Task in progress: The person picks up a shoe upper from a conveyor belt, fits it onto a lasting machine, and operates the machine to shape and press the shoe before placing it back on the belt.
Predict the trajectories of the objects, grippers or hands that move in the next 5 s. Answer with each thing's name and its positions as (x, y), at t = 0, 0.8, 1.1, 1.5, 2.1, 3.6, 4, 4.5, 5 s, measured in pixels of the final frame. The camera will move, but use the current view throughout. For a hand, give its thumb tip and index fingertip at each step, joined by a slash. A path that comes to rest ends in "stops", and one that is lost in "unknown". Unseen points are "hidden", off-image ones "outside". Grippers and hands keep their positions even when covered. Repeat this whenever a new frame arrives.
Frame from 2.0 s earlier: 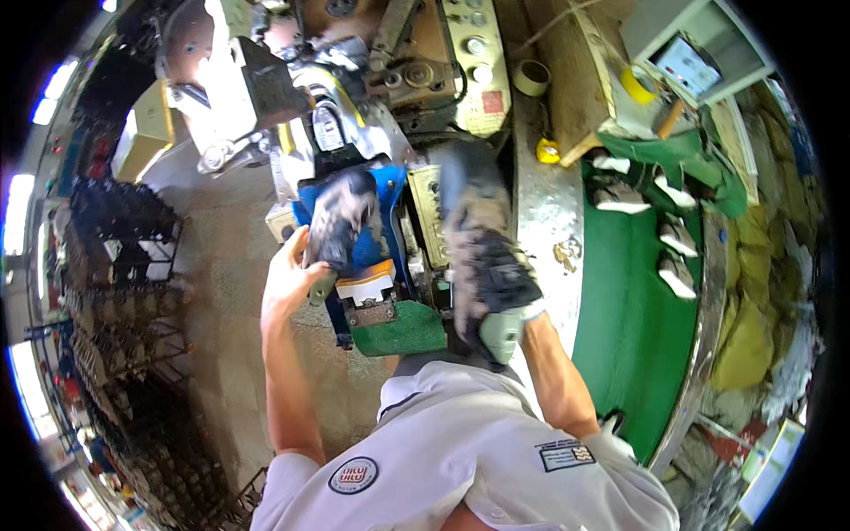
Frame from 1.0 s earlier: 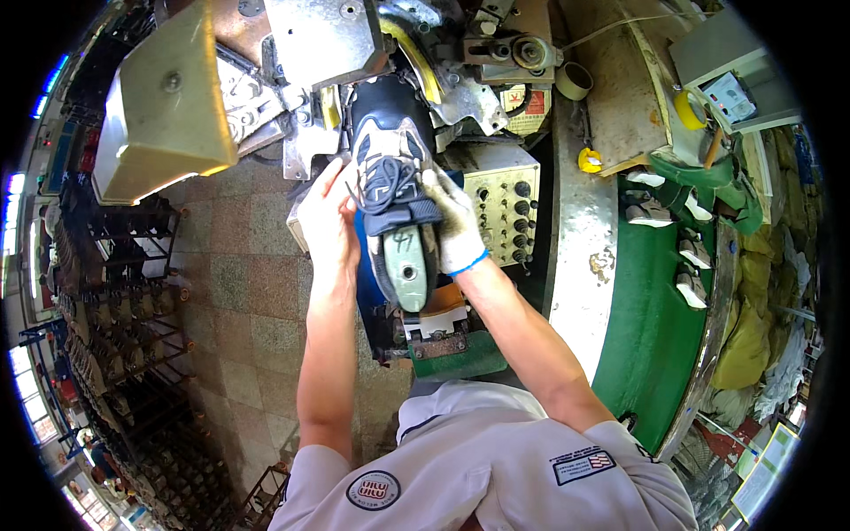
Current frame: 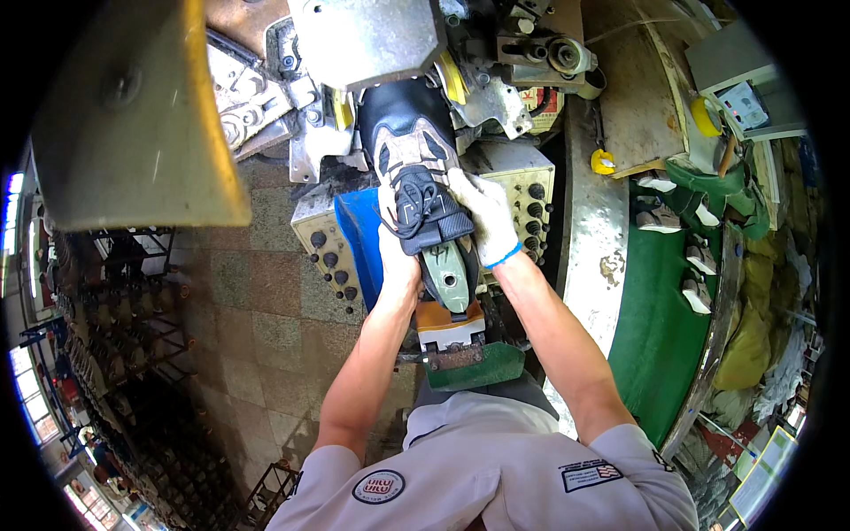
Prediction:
grey and black shoe on a last: hidden hidden hidden (399, 290) (414, 386) (666, 327) stops
grey and black shoe on a last: (420, 192) (415, 217) (412, 218) (412, 218) (412, 218) (412, 218) (412, 218) hidden hidden
grey and black shoe on a last: (657, 216) (657, 216) (657, 216) (657, 216) (657, 216) (651, 227) (652, 271) (493, 282) (418, 200)
left hand: (377, 199)/(411, 190) (372, 197)/(404, 197) (435, 306)/(408, 278) (407, 314)/(385, 283) (371, 421)/(397, 361) (467, 395)/(453, 383) (549, 298)/(542, 294) (416, 225)/(415, 222) (345, 171)/(342, 152)
right hand: (452, 174)/(436, 176) (465, 171)/(449, 185) (600, 285)/(592, 269) (557, 274)/(545, 254) (503, 333)/(407, 333) (651, 221)/(650, 231) (656, 269)/(639, 255) (532, 256)/(519, 216) (453, 169)/(447, 141)

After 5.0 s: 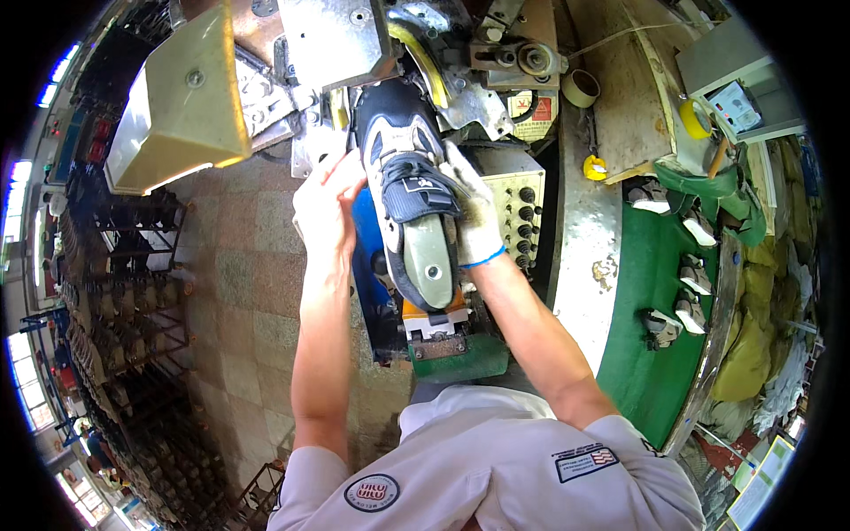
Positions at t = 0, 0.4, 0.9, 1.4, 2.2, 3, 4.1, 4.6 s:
grey and black shoe on a last: hidden hidden hidden hidden hidden (399, 285) (692, 388) (670, 392)
grey and black shoe on a last: (409, 192) (411, 191) (408, 186) (411, 188) (406, 190) (393, 205) (393, 205) hidden
left hand: (345, 165)/(343, 148) (370, 195)/(402, 189) (376, 195)/(412, 194) (377, 196)/(412, 194) (375, 186)/(407, 194) (433, 295)/(396, 291) (639, 268)/(633, 279) (646, 325)/(629, 327)
right hand: (442, 165)/(439, 141) (440, 167)/(440, 142) (440, 170)/(430, 169) (445, 167)/(431, 172) (445, 166)/(430, 176) (556, 283)/(553, 267) (663, 333)/(641, 277) (656, 350)/(643, 349)

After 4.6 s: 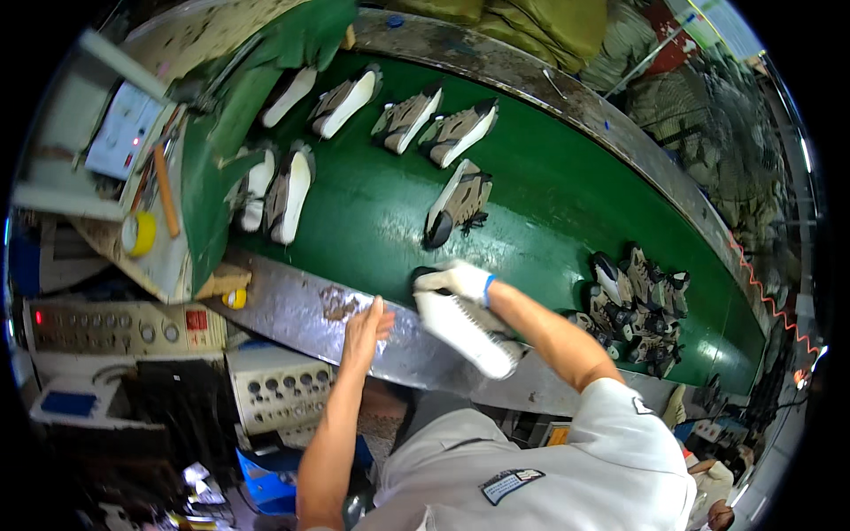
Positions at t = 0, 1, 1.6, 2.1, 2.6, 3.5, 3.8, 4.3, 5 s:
grey and black shoe on a last: (464, 325) (519, 319) stops
grey and black shoe on a last: hidden hidden hidden hidden hidden hidden hidden (311, 451) (303, 525)
grey and black shoe on a last: (460, 133) (320, 333) (257, 524) (234, 521) (234, 514) stops
left hand: (380, 303)/(388, 310) (256, 386)/(266, 372) (255, 522)/(249, 516) (239, 520)/(236, 508) (243, 511)/(246, 499) (242, 510)/(241, 498) (261, 505)/(262, 488) (333, 467)/(323, 469) outside
right hand: (421, 284)/(425, 288) (346, 305)/(319, 315) (247, 503)/(245, 493) (221, 502)/(219, 497) (226, 494)/(228, 497) (222, 487)/(228, 489) (226, 471)/(235, 461) (274, 455)/(277, 436) (255, 530)/(253, 525)

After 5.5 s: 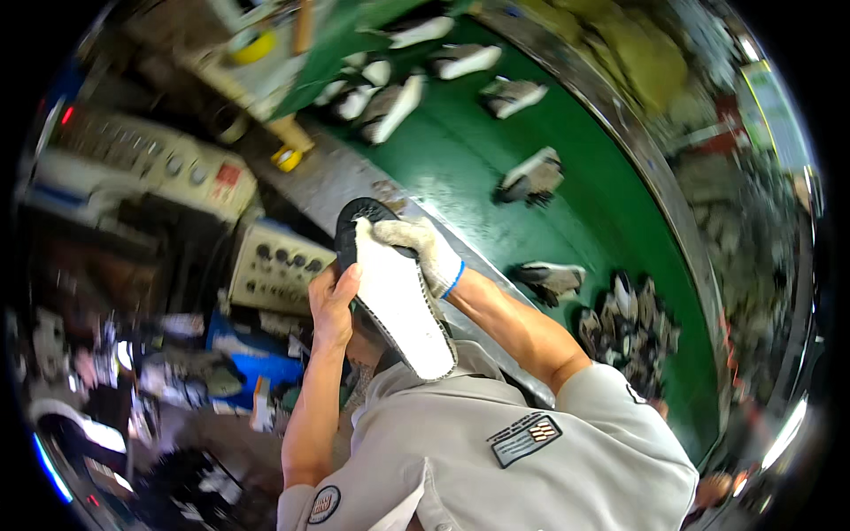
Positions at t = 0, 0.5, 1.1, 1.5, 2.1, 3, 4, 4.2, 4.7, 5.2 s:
grey and black shoe on a last: (394, 289) (555, 226) stops
grey and black shoe on a last: (193, 376) hidden hidden hidden hidden hidden hidden hidden (293, 361) (284, 428)
grey and black shoe on a last: (513, 96) (513, 96) (492, 110) (286, 280) (182, 397) (169, 390) (173, 403) (173, 411) stops
left hand: (353, 269)/(362, 263) (386, 263)/(384, 263) (350, 290)/(351, 287) (237, 272)/(250, 261) (184, 398)/(178, 388) (191, 384)/(193, 366) (190, 385)/(195, 365) (274, 372)/(273, 366) (301, 386)/(283, 385) (238, 476)/(234, 450)
right hand: (382, 226)/(371, 237) (502, 158)/(528, 160) (499, 123)/(488, 120) (316, 261)/(296, 252) (184, 367)/(185, 360) (180, 351)/(184, 350) (184, 338)/(188, 343) (236, 310)/(239, 302) (260, 319)/(262, 304) (197, 405)/(197, 414)

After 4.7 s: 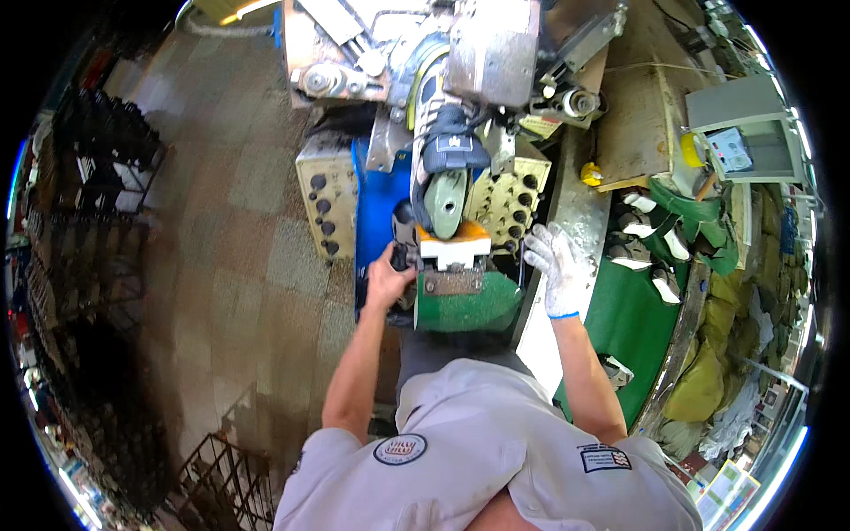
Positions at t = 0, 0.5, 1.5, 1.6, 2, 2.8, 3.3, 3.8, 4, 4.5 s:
grey and black shoe on a last: (405, 236) (436, 300) (600, 361) stops
grey and black shoe on a last: (630, 254) (630, 254) (633, 268) (633, 269) (637, 279) (467, 154) (457, 137) (459, 147) (458, 151) (466, 146)
left hand: (415, 269)/(395, 242) (437, 302)/(439, 267) (555, 303)/(550, 293) (552, 304)/(547, 295) (580, 226)/(568, 218) (414, 141)/(395, 121) (423, 139)/(439, 139) (423, 139)/(435, 160) (423, 139)/(436, 160) (398, 177)/(400, 174)
right hand: (562, 242)/(551, 228) (565, 230)/(495, 201) (627, 253)/(623, 278) (622, 258)/(619, 272) (636, 298)/(623, 274) (498, 144)/(476, 133) (486, 132)/(466, 127) (488, 128)/(466, 130) (489, 124)/(467, 128) (533, 157)/(514, 153)

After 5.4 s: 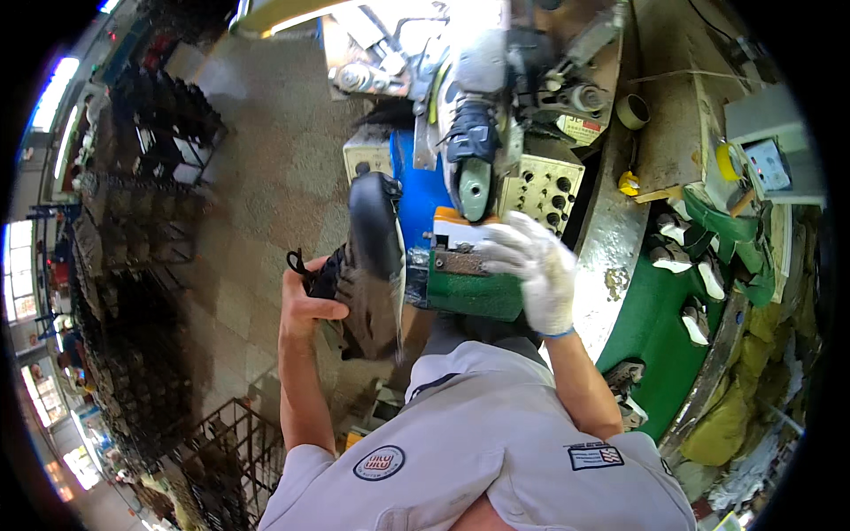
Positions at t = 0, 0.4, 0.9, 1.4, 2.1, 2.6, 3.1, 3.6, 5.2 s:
grey and black shoe on a last: (364, 268) (597, 286) (619, 347) (639, 360) stops
grey and black shoe on a last: (669, 258) (669, 258) (669, 258) (669, 258) (644, 275) (505, 189) (459, 142) (455, 143) (466, 143)
left hand: (343, 311)/(350, 260) (562, 187)/(569, 202) (656, 315)/(642, 315) (624, 296)/(611, 290) (578, 225)/(572, 223) (466, 148)/(465, 142) (409, 116)/(407, 104) (425, 130)/(450, 137) (449, 257)/(440, 240)
right hand: (556, 242)/(512, 216) (641, 271)/(615, 217) (650, 334)/(649, 300) (655, 304)/(655, 315) (658, 308)/(637, 274) (545, 185)/(529, 169) (497, 130)/(485, 117) (488, 134)/(476, 129) (579, 245)/(574, 238)

